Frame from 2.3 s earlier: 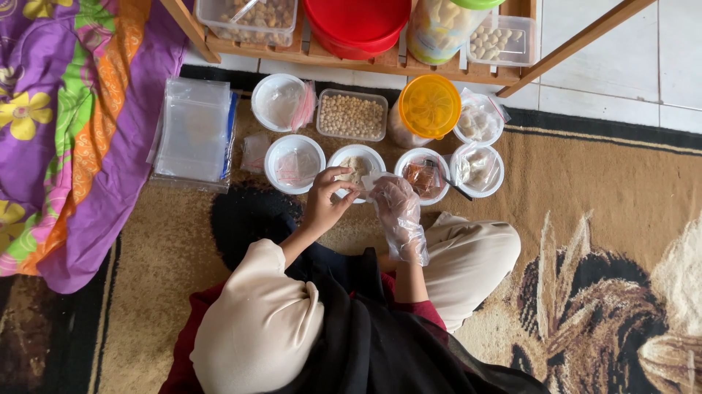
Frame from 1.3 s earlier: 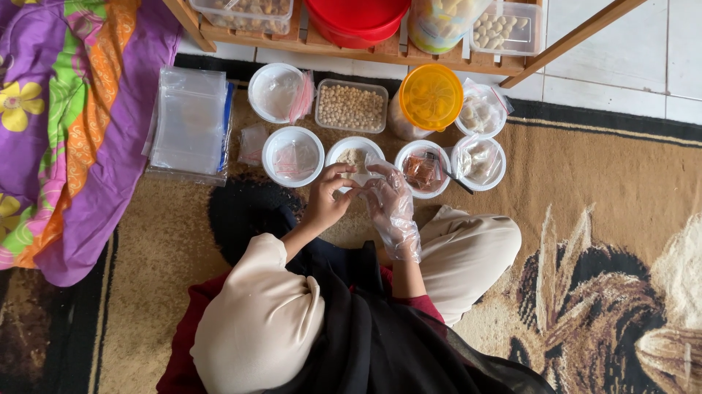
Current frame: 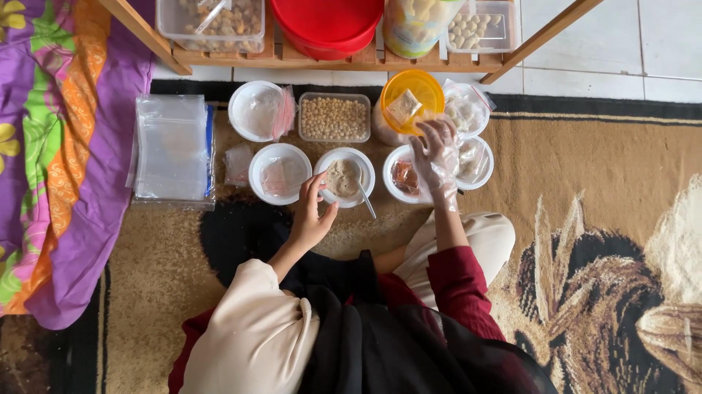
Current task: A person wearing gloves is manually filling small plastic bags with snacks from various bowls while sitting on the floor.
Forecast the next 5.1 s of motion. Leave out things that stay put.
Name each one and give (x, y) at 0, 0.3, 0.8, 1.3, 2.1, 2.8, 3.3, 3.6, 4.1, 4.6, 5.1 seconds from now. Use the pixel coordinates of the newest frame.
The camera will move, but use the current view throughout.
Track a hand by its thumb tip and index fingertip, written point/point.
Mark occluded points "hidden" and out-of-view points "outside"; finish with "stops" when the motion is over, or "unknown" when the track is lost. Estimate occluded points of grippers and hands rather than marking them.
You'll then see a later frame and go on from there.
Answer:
small bag of red seasoning: hidden hidden hidden hidden (406, 165) (406, 185) (403, 183) (405, 166) (412, 170) stops
left hand: (336, 205)/(325, 173) (345, 204)/(343, 181) (352, 210)/(355, 192) (356, 215)/(363, 199) (355, 176)/(366, 170) (388, 186)/(395, 179) (404, 186)/(404, 179) (405, 164)/(407, 154) (410, 172)/(407, 166) (413, 180)/(406, 168) (413, 159)/(413, 158)
right hand: (411, 136)/(416, 125) (413, 170)/(419, 168) (409, 165)/(409, 160) (402, 177)/(405, 161) (404, 174)/(409, 169) (396, 207)/(422, 170) (418, 189)/(422, 178) (411, 180)/(417, 164) (417, 166)/(420, 164) (427, 156)/(422, 156) (418, 165)/(415, 163)

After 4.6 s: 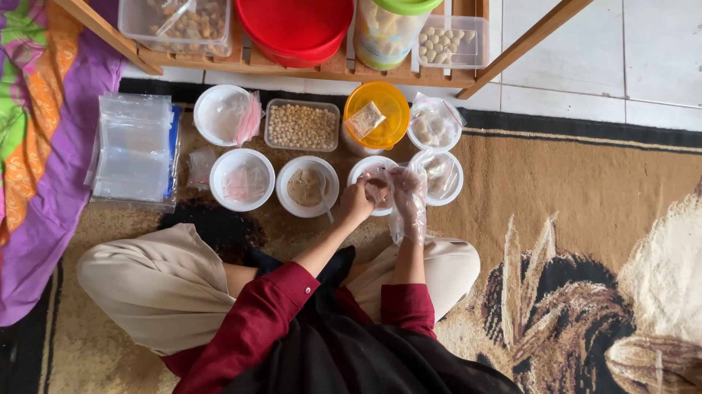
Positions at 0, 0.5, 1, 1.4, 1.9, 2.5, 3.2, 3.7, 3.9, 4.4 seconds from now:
small bag of red seasoning: (378, 184) (376, 183) (370, 180) (350, 171) (349, 171) (363, 169) (365, 173) (372, 169) (375, 169) (363, 177)
left hand: (379, 196)/(374, 183) (375, 176)/(375, 174) (355, 177)/(359, 173) (333, 164)/(330, 160) (345, 178)/(340, 173) (354, 174)/(357, 166) (353, 180)/(357, 169) (343, 157)/(351, 144) (323, 149)/(353, 146) (360, 167)/(359, 162)
right hand: (393, 172)/(389, 173) (384, 181)/(381, 179) (388, 175)/(385, 176) (363, 174)/(361, 157) (363, 174)/(368, 170) (368, 172)/(364, 175) (374, 173)/(368, 180) (378, 166)/(380, 172) (383, 165)/(386, 172) (369, 166)/(371, 176)

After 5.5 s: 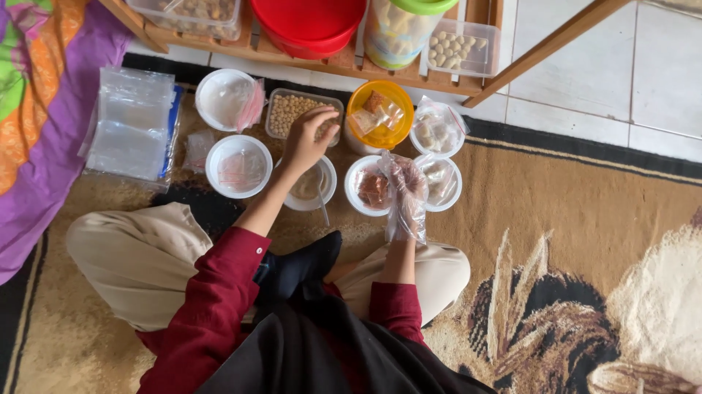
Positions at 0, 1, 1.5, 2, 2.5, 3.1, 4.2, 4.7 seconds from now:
small empty clear zip bag: hidden (204, 152) (212, 155) (184, 142) (221, 169) (263, 190) (262, 209) (274, 212)
left hand: (337, 125)/(337, 115) (195, 156)/(197, 155) (213, 166)/(215, 161) (189, 160)/(187, 153) (222, 167)/(220, 159) (198, 161)/(204, 159) (265, 226)/(266, 197) (279, 235)/(277, 204)
right hand: (387, 160)/(384, 169) (208, 156)/(212, 148) (202, 143)/(203, 145) (178, 131)/(183, 130) (211, 164)/(211, 161) (263, 181)/(259, 182) (258, 206)/(266, 199) (268, 216)/(284, 195)

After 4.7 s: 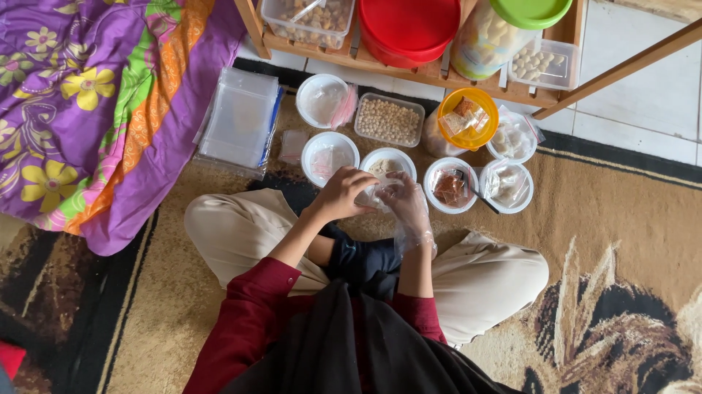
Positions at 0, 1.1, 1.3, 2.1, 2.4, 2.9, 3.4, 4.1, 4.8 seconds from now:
small empty clear zip bag: (376, 190) (402, 180) (400, 182) (395, 185) (390, 181) (387, 180) (392, 183) (424, 171) (366, 182)
left hand: (377, 213)/(380, 183) (395, 192)/(397, 176) (392, 193)/(396, 177) (390, 192)/(391, 178) (382, 185)/(385, 177) (377, 182)/(382, 175) (382, 185)/(384, 177) (385, 184)/(385, 172) (367, 206)/(373, 178)
right hand: (374, 192)/(385, 176) (393, 186)/(405, 169) (396, 182)/(406, 171) (388, 184)/(397, 181) (387, 177)/(392, 177) (391, 180)/(385, 184) (387, 175)/(393, 171) (414, 174)/(423, 167) (364, 194)/(376, 170)

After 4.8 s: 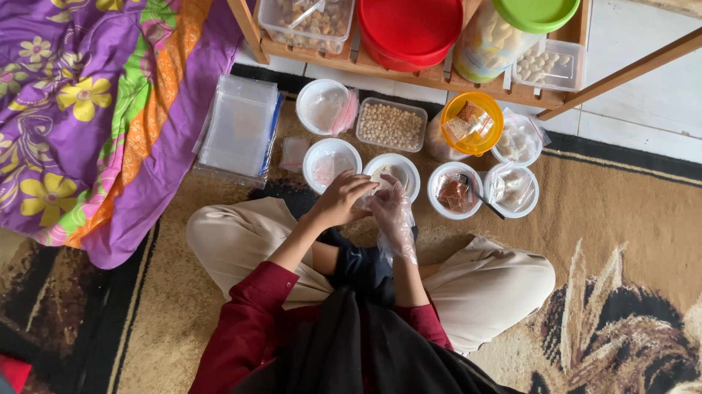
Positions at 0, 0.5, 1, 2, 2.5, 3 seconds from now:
small empty clear zip bag: (371, 190) (336, 169) (323, 178) (306, 155) (301, 151) (283, 145)
clear rectangular container lid: (392, 125) (392, 125) (392, 125) (392, 125) (398, 110) (320, 107)
left hand: (372, 214)/(378, 185) (337, 167)/(342, 152) (327, 169)/(337, 163) (296, 145)/(309, 140) (292, 143)/(305, 137) (274, 137)/(280, 130)
right hand: (369, 202)/(381, 178) (380, 151)/(388, 137) (323, 170)/(319, 164) (380, 144)/(382, 140) (383, 106)/(389, 95) (331, 139)/(327, 126)

